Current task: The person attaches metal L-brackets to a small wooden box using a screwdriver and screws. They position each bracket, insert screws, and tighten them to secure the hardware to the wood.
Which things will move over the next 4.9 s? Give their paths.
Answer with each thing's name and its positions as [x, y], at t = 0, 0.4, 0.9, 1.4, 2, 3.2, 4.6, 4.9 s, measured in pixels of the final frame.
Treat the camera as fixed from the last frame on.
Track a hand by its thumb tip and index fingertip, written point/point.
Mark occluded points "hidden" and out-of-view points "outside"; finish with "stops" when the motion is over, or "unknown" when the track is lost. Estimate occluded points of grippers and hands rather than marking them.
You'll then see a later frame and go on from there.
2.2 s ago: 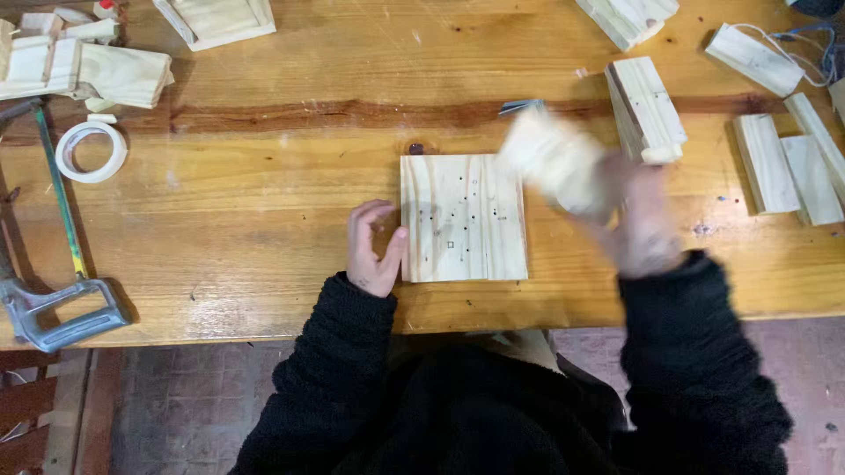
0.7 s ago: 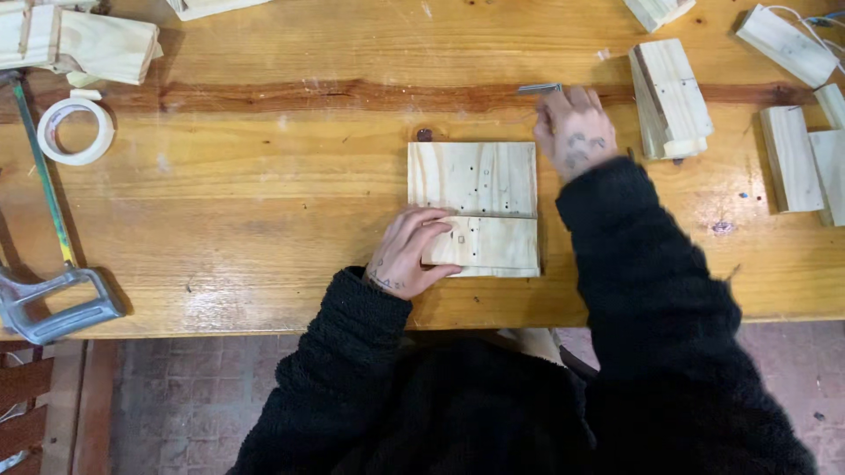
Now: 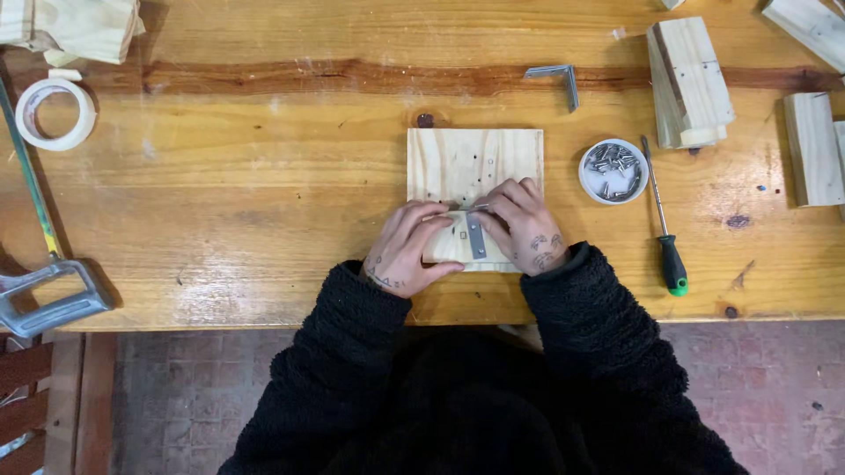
small pine block with holes: [470, 239] [472, 239] [475, 240] [480, 240] [491, 238] [482, 241] stops
metal L-bracket: [475, 234] [478, 231] [477, 232] [477, 231] [478, 230] [477, 231] [480, 215] [477, 224]
left hand: [465, 265]/[454, 220] [464, 269]/[455, 230] [470, 267]/[470, 239] [474, 266]/[478, 244] stops
right hand: [470, 211]/[474, 208] [475, 205]/[479, 207] [476, 209]/[481, 207] [476, 208]/[484, 205] [566, 185]/[571, 175] [488, 229]/[482, 226] [471, 225]/[488, 226] [474, 233]/[478, 221]

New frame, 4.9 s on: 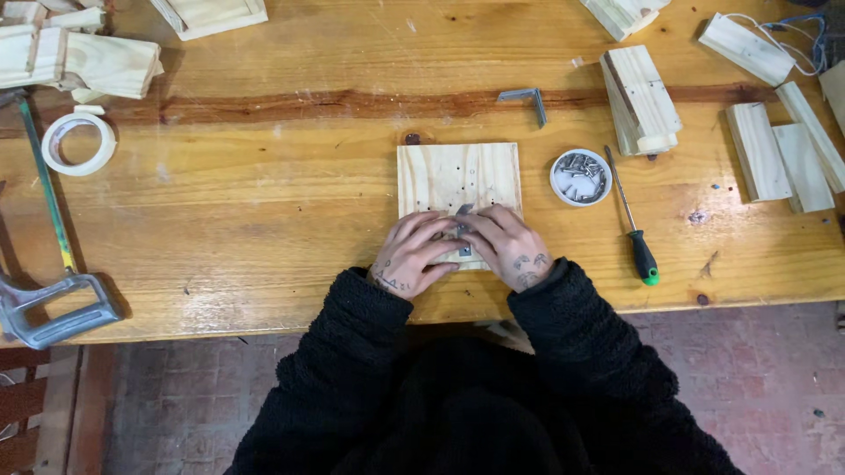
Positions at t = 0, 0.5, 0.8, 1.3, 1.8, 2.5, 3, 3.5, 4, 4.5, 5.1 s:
small metal screw: hidden hidden hidden hidden hidden [482, 233] [472, 239] [464, 245] stops
right hand: [460, 231]/[464, 221] [454, 222]/[469, 219] [451, 221]/[474, 224] [574, 186]/[578, 174] [566, 179]/[574, 168] [490, 233]/[486, 225] [477, 239]/[478, 229] [466, 246]/[464, 243] [465, 250]/[463, 248] [459, 253]/[466, 235] [544, 244]/[553, 228]

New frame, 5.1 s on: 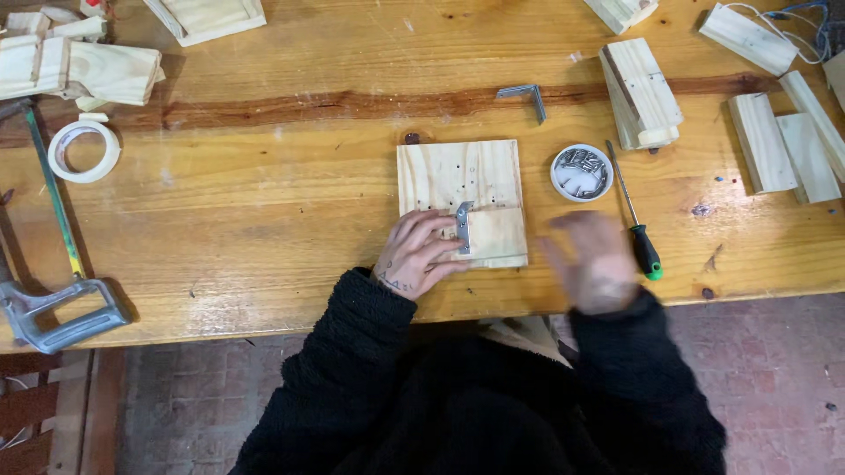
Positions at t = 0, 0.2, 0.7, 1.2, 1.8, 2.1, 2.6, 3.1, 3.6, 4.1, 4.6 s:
green and black screwdriver: [638, 227] [639, 227] [743, 257] [537, 217] [505, 211] [477, 217] [466, 220] [479, 207] [465, 220] stops
left hand: [465, 268]/[459, 244] [479, 255]/[461, 242] [474, 249]/[468, 244] stops
right hand: [545, 241]/[554, 225] [624, 252]/[666, 229] [798, 280]/[815, 247] [555, 216]/[577, 172] [486, 216]/[518, 159] [468, 239]/[469, 188] [488, 219]/[471, 187] [460, 225]/[473, 177] [489, 214]/[464, 189] [476, 208]/[479, 187] [478, 211]/[467, 166]

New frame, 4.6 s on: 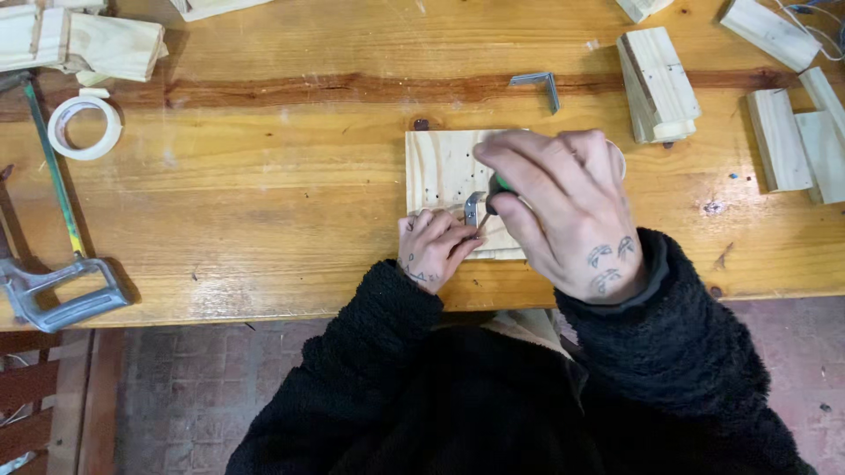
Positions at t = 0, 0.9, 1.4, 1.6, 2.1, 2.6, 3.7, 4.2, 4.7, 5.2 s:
green and black screwdriver: [494, 201] [506, 196] [495, 206] [503, 199] [492, 199] [495, 200] [511, 211] [494, 209] [493, 210] [508, 198]
left hand: [484, 238]/[477, 232] [484, 240]/[477, 229] [484, 240]/[475, 229] [484, 239]/[475, 228] [483, 239]/[475, 231] [483, 239]/[475, 230] [482, 237]/[475, 231] [487, 254]/[473, 229] [456, 238]/[459, 217] [481, 219]/[473, 205]
right hand: [495, 198]/[484, 151] [487, 202]/[503, 163] [515, 197]/[489, 153] [480, 203]/[499, 169] [498, 189]/[483, 145] [505, 187]/[493, 149] [485, 200]/[558, 194] [504, 213]/[484, 177] [473, 211]/[488, 182] [476, 209]/[515, 165]

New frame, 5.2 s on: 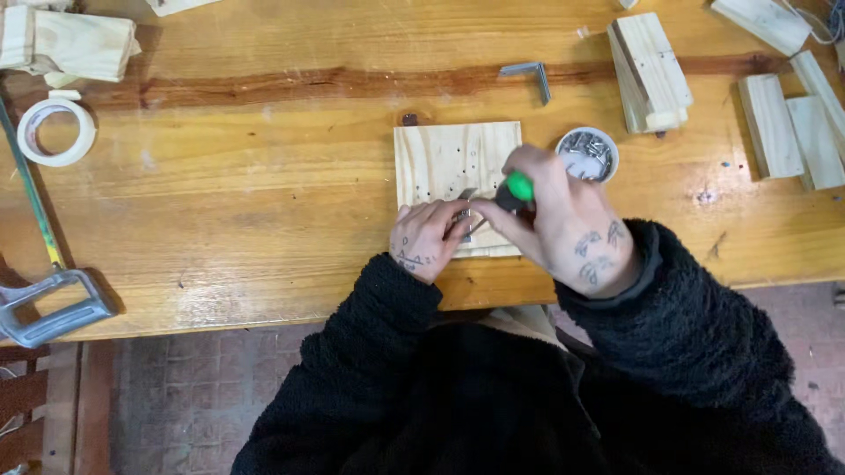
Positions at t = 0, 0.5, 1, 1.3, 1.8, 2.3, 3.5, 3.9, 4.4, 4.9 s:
green and black screwdriver: [506, 201] [534, 181] [521, 172] [531, 172] [506, 174] [494, 185] [494, 178] [482, 178] [495, 166] [482, 191]
right hand: [473, 212]/[513, 166] [526, 173]/[556, 144] [497, 172]/[526, 119] [514, 163]/[540, 128] [533, 161]/[507, 115] [500, 173]/[505, 149] [521, 157]/[488, 120] [477, 177]/[477, 127] [472, 168]/[490, 122] [496, 178]/[475, 143]

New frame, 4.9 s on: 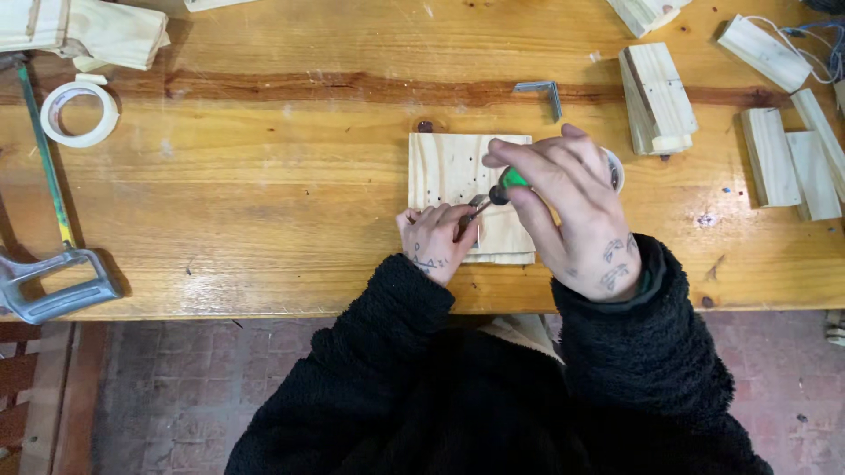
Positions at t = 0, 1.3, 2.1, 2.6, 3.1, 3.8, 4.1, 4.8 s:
metal L-bracket: [475, 220] [477, 219] [478, 218] [480, 219] [478, 220] [495, 223] stops
green and black screwdriver: [500, 193] [513, 179] [509, 186] [518, 166] [537, 178] [530, 180] [504, 184] [508, 175]
left hand: [478, 216]/[472, 214] [479, 217]/[472, 212] [477, 215]/[472, 214] [477, 217]/[473, 215] [462, 226]/[471, 216] [511, 227]/[495, 173] [495, 196]/[496, 170] [522, 196]/[503, 197]
right hand: [514, 181]/[496, 146] [496, 168]/[514, 137] [528, 175]/[506, 135] [503, 161]/[526, 117] [537, 172]/[567, 142] [511, 176]/[543, 148] [500, 185]/[489, 140] [510, 177]/[505, 151]

